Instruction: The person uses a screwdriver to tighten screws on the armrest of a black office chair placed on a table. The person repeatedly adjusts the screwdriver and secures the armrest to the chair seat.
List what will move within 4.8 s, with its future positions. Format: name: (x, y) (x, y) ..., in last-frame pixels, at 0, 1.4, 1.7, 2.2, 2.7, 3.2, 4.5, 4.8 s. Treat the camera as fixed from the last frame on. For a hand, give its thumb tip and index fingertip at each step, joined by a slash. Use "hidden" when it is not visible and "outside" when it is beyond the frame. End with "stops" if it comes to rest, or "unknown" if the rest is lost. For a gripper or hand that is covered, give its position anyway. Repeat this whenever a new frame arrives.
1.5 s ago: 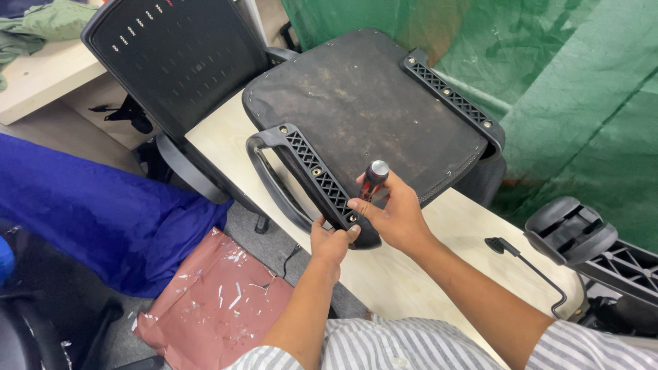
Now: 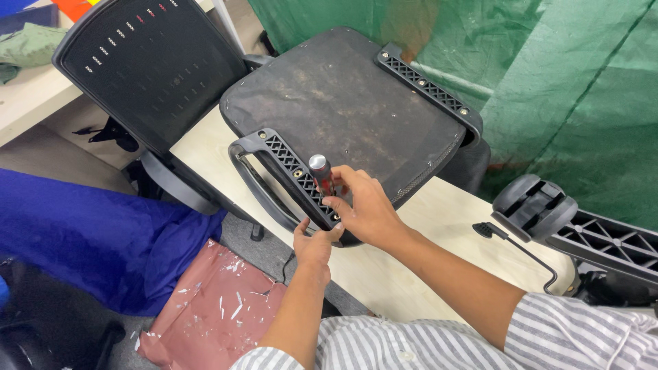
red and black screwdriver: (325, 181) (342, 168) (350, 167) (341, 168) (333, 173) (344, 169) (338, 172) (347, 165)
left hand: (342, 228)/(308, 221) (359, 228)/(292, 216) stops
right hand: (327, 203)/(327, 179) (337, 193)/(337, 156) (329, 189)/(341, 165) (337, 191)/(337, 172) (319, 198)/(332, 170) (335, 190)/(336, 169) (325, 196)/(335, 175) (338, 189)/(337, 162)

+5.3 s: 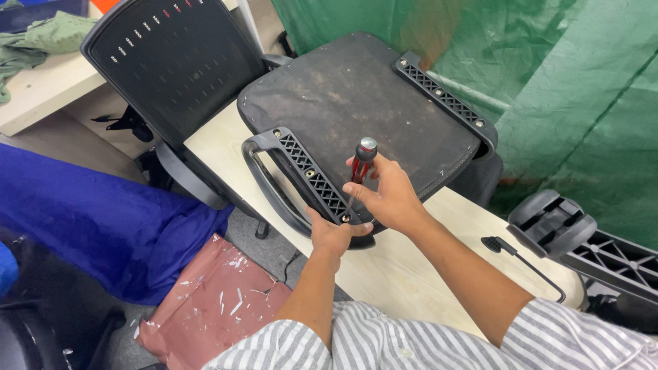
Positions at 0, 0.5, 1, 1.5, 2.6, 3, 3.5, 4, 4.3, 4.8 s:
red and black screwdriver: (361, 169) (357, 167) (357, 170) (352, 170) (347, 177) (369, 166) (353, 172) (357, 167) (358, 170) (353, 166)
left hand: (370, 229)/(308, 208) (370, 226)/(305, 208) (370, 228)/(305, 209) (371, 232)/(308, 210) (371, 230)/(306, 206) (373, 229)/(308, 207) (369, 232)/(322, 201) (368, 232)/(306, 208) stops
right hand: (346, 190)/(353, 166) (353, 190)/(350, 166) (338, 188)/(347, 173) (348, 191)/(349, 167) (344, 204)/(349, 187) (348, 191)/(356, 172) (343, 197)/(352, 180) (350, 194)/(346, 170) (341, 190)/(346, 179) (342, 194)/(351, 173)

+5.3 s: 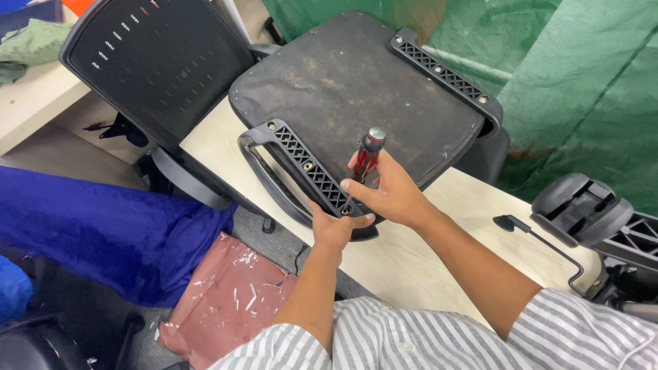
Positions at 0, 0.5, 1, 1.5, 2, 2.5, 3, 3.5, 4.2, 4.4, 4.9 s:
red and black screwdriver: (366, 159) (353, 172) (342, 176) (334, 171) (348, 158) (353, 158) (341, 168) (350, 163) (349, 174) (352, 172) (360, 168)
left hand: (372, 220)/(308, 202) (372, 222)/(322, 191) (369, 223)/(326, 197) (364, 219)/(306, 192) (364, 218)/(316, 196) (362, 220)/(332, 197) (361, 223)/(330, 196) (359, 225)/(325, 196) (364, 227)/(333, 203) (367, 227)/(335, 204) (372, 225)/(339, 208)
right hand: (348, 187)/(355, 164) (343, 197)/(344, 176) (340, 199)/(335, 183) (338, 191)/(334, 163) (338, 186)/(348, 158) (334, 187)/(344, 160) (335, 195)/(345, 156) (351, 188)/(344, 159) (341, 200)/(350, 166) (348, 197)/(350, 174) (345, 194)/(351, 172)

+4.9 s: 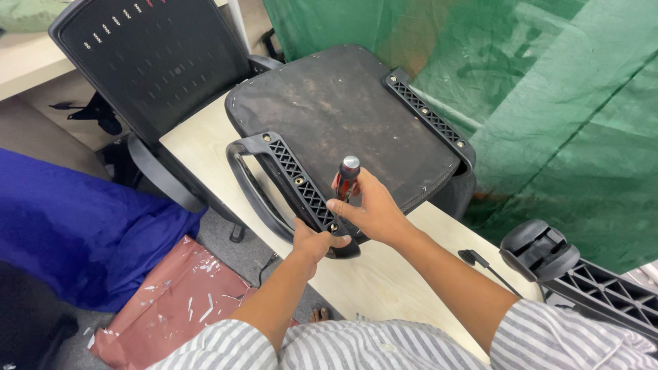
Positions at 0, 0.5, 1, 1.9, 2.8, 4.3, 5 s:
red and black screwdriver: (345, 183) (331, 189) (351, 184) (342, 187) (337, 201) (344, 194) (330, 200)
right hand: (328, 206)/(336, 185) (326, 211)/(332, 178) (331, 204)/(338, 189) (327, 213)/(335, 181) (324, 224)/(336, 193) (328, 215)/(337, 191) (327, 222)/(334, 194)

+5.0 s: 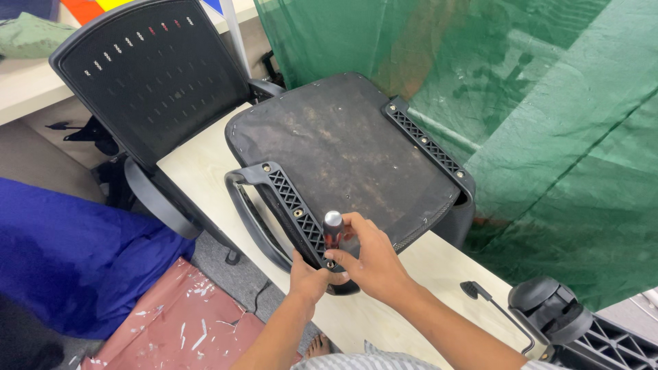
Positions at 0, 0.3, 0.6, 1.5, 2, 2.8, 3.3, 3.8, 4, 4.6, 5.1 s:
red and black screwdriver: (332, 233) (340, 228) (334, 232) (326, 237) (330, 227) (341, 227) (343, 230) (338, 230) (332, 233) (330, 234) (336, 220)
left hand: (346, 278)/(318, 249) (343, 278)/(317, 248) (342, 279)/(317, 250) (341, 279)/(316, 249) (333, 273)/(314, 247) (345, 278)/(314, 251) stops
right hand: (329, 256)/(336, 227) (327, 252)/(333, 233) (319, 254)/(327, 234) (319, 258)/(326, 227) (326, 254)/(325, 235) (334, 253)/(331, 226) (335, 254)/(333, 225) (320, 249)/(329, 230) (317, 257)/(324, 226) (321, 253)/(321, 237) (328, 241)/(330, 217)

